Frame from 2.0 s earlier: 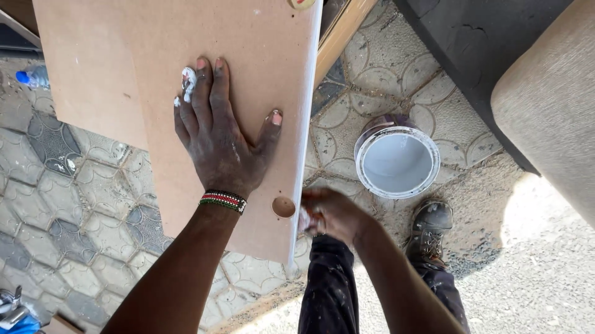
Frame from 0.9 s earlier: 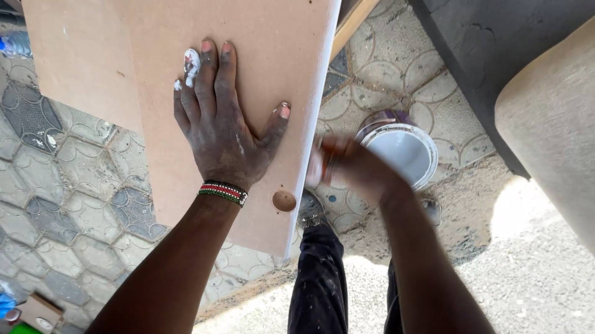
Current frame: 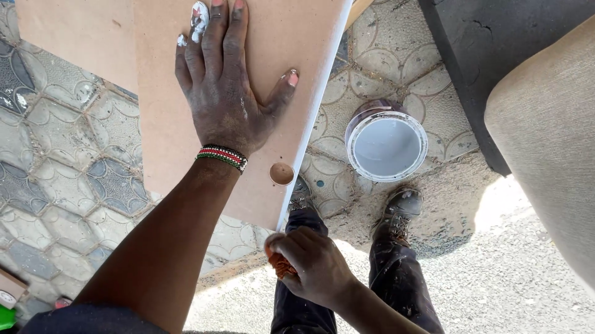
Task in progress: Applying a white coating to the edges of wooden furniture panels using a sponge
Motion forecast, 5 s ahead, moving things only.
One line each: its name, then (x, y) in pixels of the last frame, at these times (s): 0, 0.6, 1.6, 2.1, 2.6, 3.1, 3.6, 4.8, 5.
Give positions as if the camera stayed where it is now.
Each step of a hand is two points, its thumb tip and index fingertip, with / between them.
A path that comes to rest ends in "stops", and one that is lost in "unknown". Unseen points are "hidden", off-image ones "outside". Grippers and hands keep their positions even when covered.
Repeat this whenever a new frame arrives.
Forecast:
MDF panel with white edges and two hinge holes: (231, 70) (231, 70) (231, 70) (231, 70) (231, 70) (231, 70) (231, 70) (212, 81) (189, 91)
orange sponge applicator: (279, 260) (294, 243) (345, 91) (335, 125) (350, 55) (310, 195) (315, 169) (365, 268) (388, 253)
left hand: (295, 69)/(238, 12) (294, 67)/(237, 11) (297, 62)/outside (299, 62)/outside (296, 62)/outside (301, 60)/(239, 4) (302, 51)/(241, 5) (186, 179)/(223, 203) (200, 176)/(239, 186)
right hand: (278, 256)/(276, 248) (297, 234)/(291, 241) (343, 90)/(341, 92) (335, 125)/(329, 128) (360, 58)/(347, 45) (307, 190)/(310, 198) (313, 172)/(315, 164) (362, 271)/(370, 258) (390, 260)/(400, 247)

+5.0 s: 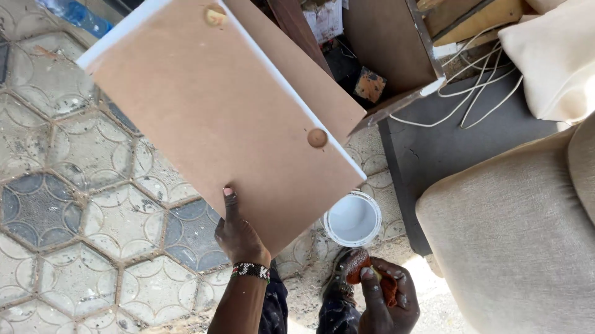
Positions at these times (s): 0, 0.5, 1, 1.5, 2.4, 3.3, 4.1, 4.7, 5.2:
MDF panel with white edges and two hinge holes: (223, 121) (237, 118) (260, 144) stops
orange sponge applicator: (364, 272) (350, 210) (341, 189) (346, 192) (358, 196) (351, 193) (346, 206) (336, 208) (353, 206)
left hand: (222, 191)/(246, 207) (248, 211)/(259, 213) (311, 222)/(308, 226) (310, 224)/(307, 223) (319, 218)/(308, 204) (322, 216)/(312, 207) (322, 216)/(314, 208) (325, 219)/(317, 207) (344, 257)/(342, 261)
right hand: (367, 276)/(373, 268) (345, 211)/(343, 209) (341, 189)/(337, 194) (347, 189)/(340, 195) (359, 199)/(355, 195) (350, 195)/(349, 198) (354, 204)/(350, 204) (343, 203)/(340, 207) (363, 212)/(355, 200)

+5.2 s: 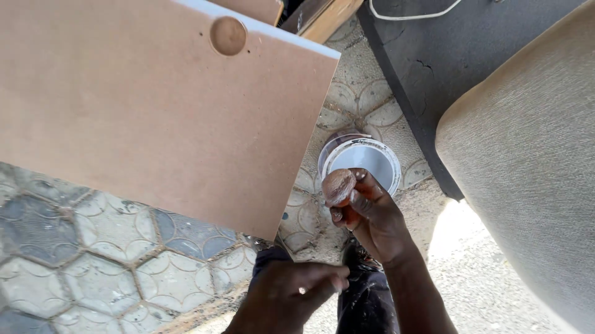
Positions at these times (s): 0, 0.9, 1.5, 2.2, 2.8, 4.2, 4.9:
orange sponge applicator: (340, 188) (313, 224) (312, 230) (353, 75) (344, 88) (355, 148) (359, 159)
left hand: (329, 273)/(336, 270) (191, 31)/outside (188, 29)/outside (186, 29)/outside (181, 33)/outside (318, 161)/(319, 154) (328, 129)/(324, 129)
right hand: (353, 195)/(343, 178) (309, 214)/(310, 211) (305, 231)/(309, 221) (344, 88)/(352, 93) (343, 97)/(348, 92) (355, 155)/(362, 143) (363, 154)/(362, 154)

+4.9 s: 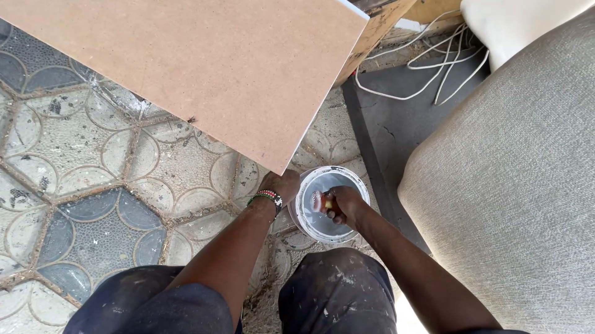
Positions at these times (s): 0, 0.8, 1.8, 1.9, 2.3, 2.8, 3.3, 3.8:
orange sponge applicator: (323, 201) (332, 200) (354, 175) (357, 173) (335, 131) (331, 118) (363, 70) (394, 27)
left hand: (297, 179)/(290, 185) (300, 183)/(292, 182) (370, 167)/(359, 170) (352, 106)/(337, 92) (287, 35)/outside (305, 31)/outside (294, 42)/outside (295, 45)/outside
right hand: (327, 196)/(326, 198) (339, 190)/(336, 197) (366, 170)/(354, 171) (368, 173)/(358, 162) (351, 138)/(340, 116) (343, 114)/(330, 114) (361, 75)/(356, 69) (388, 34)/(396, 26)

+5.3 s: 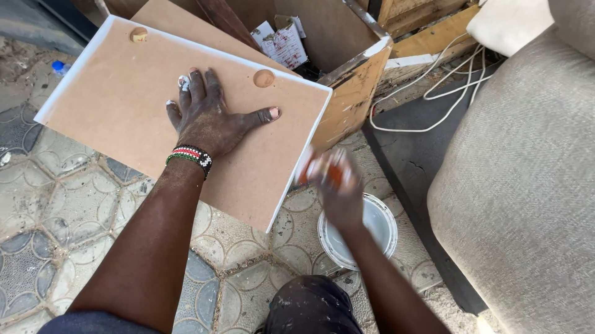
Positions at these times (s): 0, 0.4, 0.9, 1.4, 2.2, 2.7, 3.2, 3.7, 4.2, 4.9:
orange sponge applicator: (318, 169) (340, 121) (306, 191) (260, 267) (283, 202) (314, 172) (299, 193) (315, 91) (301, 218) (300, 215)
left hand: (279, 112)/(211, 72) (277, 117)/(213, 73) (275, 118)/(210, 74) (276, 121)/(208, 77) (275, 121)/(209, 75) (274, 119)/(206, 75) (270, 119)/(203, 75) (267, 119)/(202, 74) (268, 118)/(200, 74) (268, 113)/(205, 68)
right hand: (312, 171)/(318, 166) (333, 131)/(337, 129) (311, 186)/(314, 180) (264, 256)/(260, 228) (296, 206)/(275, 189) (309, 172)/(319, 171) (293, 197)/(299, 192) (316, 94)/(323, 88) (291, 227)/(297, 214) (301, 219)/(301, 208)

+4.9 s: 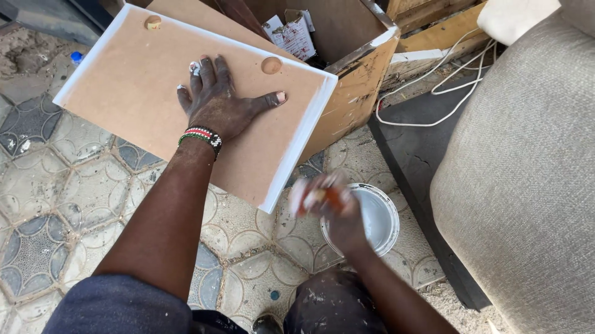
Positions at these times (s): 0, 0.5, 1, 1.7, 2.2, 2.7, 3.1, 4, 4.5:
orange sponge applicator: (311, 197) (337, 107) (343, 104) (312, 183) (349, 110) (361, 92) (326, 136) (342, 139) (338, 111)
right hand: (313, 199)/(312, 191) (343, 110)/(331, 100) (349, 101)/(335, 99) (316, 162)/(320, 161) (355, 104)/(346, 101) (371, 89)/(364, 78) (331, 138)/(318, 126) (353, 139)/(347, 131) (347, 105)/(335, 102)

